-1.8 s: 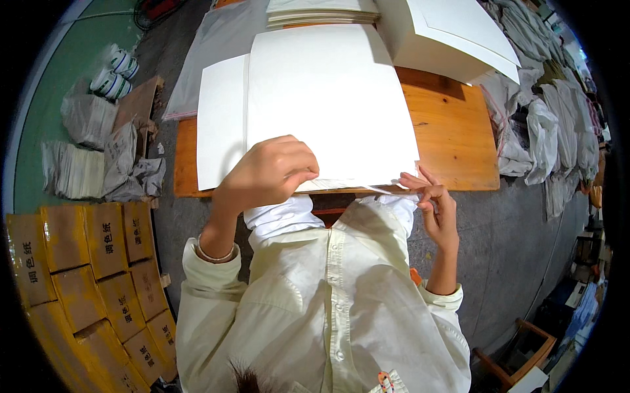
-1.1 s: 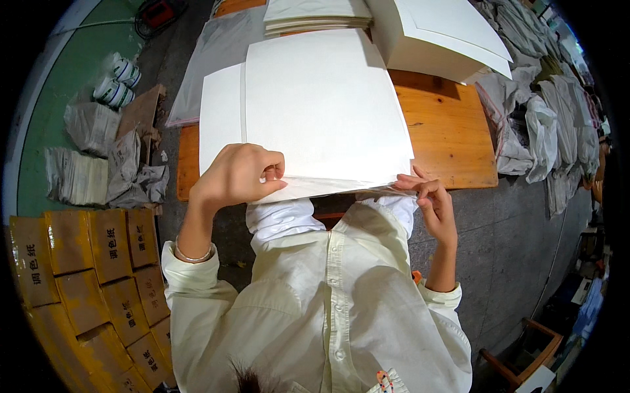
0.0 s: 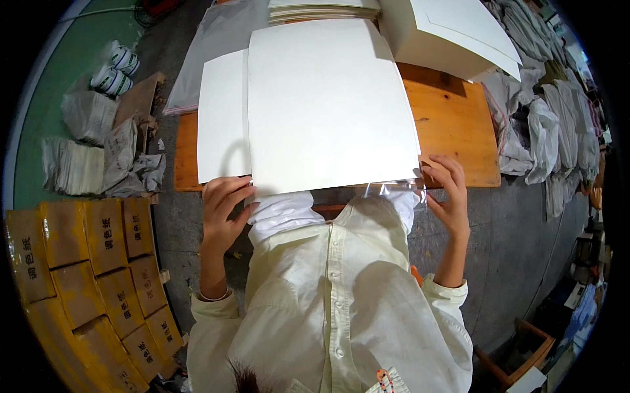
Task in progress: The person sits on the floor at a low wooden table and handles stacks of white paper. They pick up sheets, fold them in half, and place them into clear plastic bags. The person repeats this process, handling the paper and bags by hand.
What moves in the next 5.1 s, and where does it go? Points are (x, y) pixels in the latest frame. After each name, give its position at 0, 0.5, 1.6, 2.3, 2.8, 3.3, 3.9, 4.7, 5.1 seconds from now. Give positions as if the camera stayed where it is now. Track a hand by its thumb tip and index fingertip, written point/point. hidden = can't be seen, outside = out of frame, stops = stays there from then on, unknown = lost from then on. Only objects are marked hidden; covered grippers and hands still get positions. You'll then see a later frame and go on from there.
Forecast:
white paper pack in clear plastic bag: (330, 103) (327, 105) (324, 97) (323, 98) (321, 100) (323, 97) (322, 93) outside outside
left hand: (257, 205)/(253, 192) (260, 203)/(252, 199) (252, 172)/(245, 170) (254, 168)/(243, 168) (253, 172)/(241, 155) (372, 188)/(356, 142) (292, 183)/(266, 141) (254, 161)/(236, 140) (297, 176)/(286, 142)
right hand: (417, 194)/(424, 168) (419, 190)/(424, 185) (415, 159)/(416, 164) (414, 150)/(419, 160) (416, 144)/(424, 145) (411, 149)/(410, 148) (376, 168)/(393, 132) outside outside

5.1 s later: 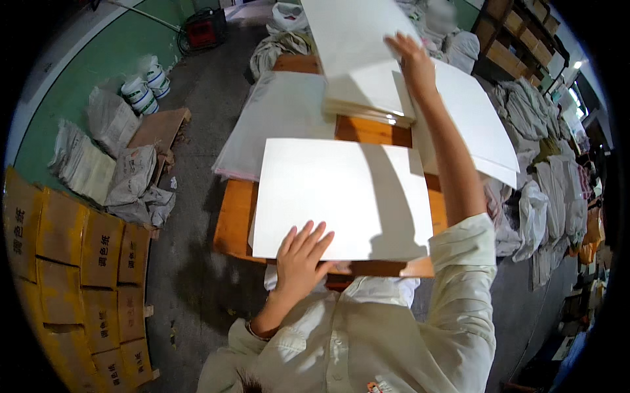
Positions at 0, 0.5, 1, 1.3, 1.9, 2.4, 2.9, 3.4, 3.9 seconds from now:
white paper pack in clear plastic bag: (356, 34) (362, 75) (365, 75) (363, 79) (371, 81) (370, 79) (374, 84) stops
left hand: (335, 262)/(332, 234) (332, 265)/(330, 237) (334, 265)/(331, 238) (323, 223)/(324, 192) (327, 94)/(329, 99) (328, 89)/(315, 86) (351, 265)/(358, 226) (368, 259)/(369, 232) (367, 236)/(362, 232)
right hand: (407, 53)/(390, 39) (378, 106)/(374, 98) (372, 112)/(373, 99) (386, 94)/(397, 90) (397, 110)/(399, 109) (389, 107)/(395, 103) (401, 259)/(390, 226) (422, 245)/(420, 239) (427, 242)/(442, 215)

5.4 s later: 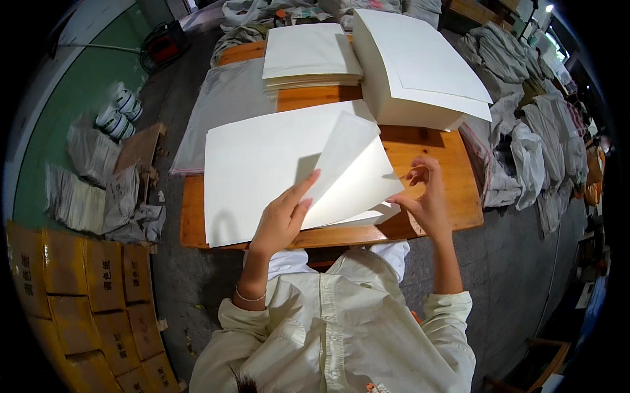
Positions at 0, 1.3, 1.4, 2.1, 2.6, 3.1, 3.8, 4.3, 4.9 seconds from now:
left hand: (310, 200)/(319, 176) (329, 229)/(328, 182) (327, 229)/(326, 182) (320, 216)/(332, 191) (316, 214)/(323, 187) (320, 212)/(329, 185) (316, 214)/(320, 182) (313, 211)/(322, 180) (320, 219)/(330, 187)
right hand: (388, 198)/(412, 160) (383, 200)/(397, 156) (382, 201)/(397, 158) (386, 204)/(397, 161) stops

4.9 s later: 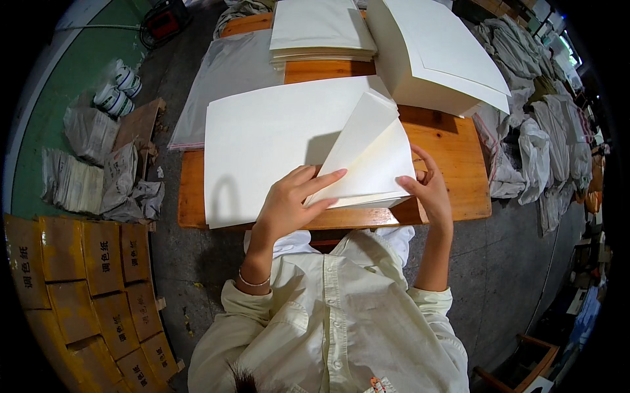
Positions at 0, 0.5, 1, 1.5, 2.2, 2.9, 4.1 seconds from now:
left hand: (328, 200)/(341, 167) (333, 203)/(343, 167) (333, 202)/(349, 174) (322, 189)/(341, 170) (328, 193)/(341, 173) (327, 197)/(339, 173) (329, 200)/(338, 167)

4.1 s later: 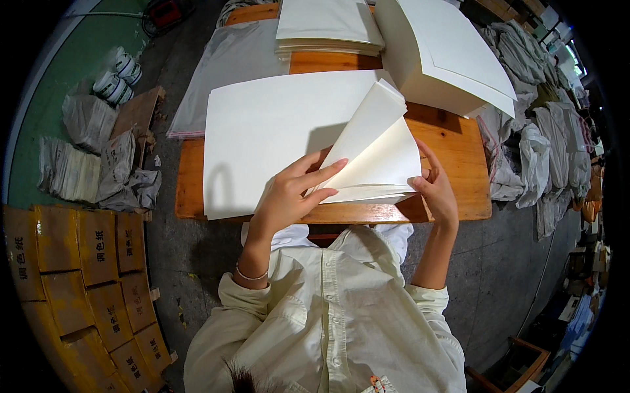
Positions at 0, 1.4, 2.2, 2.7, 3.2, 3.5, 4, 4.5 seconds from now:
left hand: (332, 194)/(344, 161) (332, 192)/(344, 161) (338, 204)/(348, 165) (339, 202)/(351, 166) (328, 186)/(349, 170) (337, 193)/(356, 173) stops
right hand: (406, 180)/(415, 143) (408, 175)/(408, 178) (409, 175)/(404, 173) (412, 172)/(406, 173) (410, 176)/(411, 151) (411, 172)/(417, 144) (417, 180)/(421, 152) (423, 183)/(425, 153)

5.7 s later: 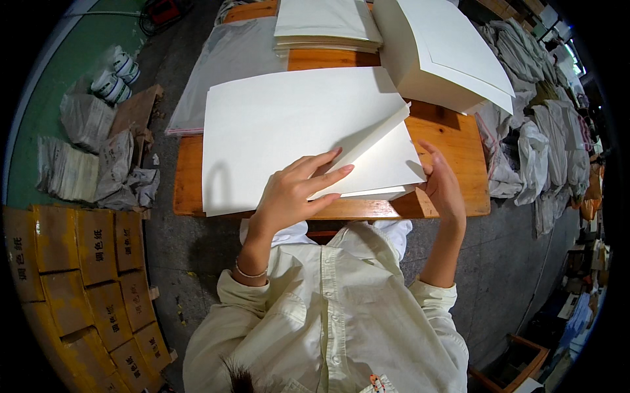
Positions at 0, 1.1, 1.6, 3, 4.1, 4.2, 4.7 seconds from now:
left hand: (332, 194)/(350, 168) (337, 201)/(353, 172) (334, 192)/(351, 168) (334, 191)/(356, 172) (319, 177)/(345, 155) (319, 174)/(349, 155) (339, 205)/(355, 171)
right hand: (424, 160)/(420, 141) (427, 160)/(414, 145) (437, 165)/(427, 153) (396, 191)/(388, 170) (406, 168)/(424, 134) (396, 192)/(396, 158) (400, 188)/(392, 170)

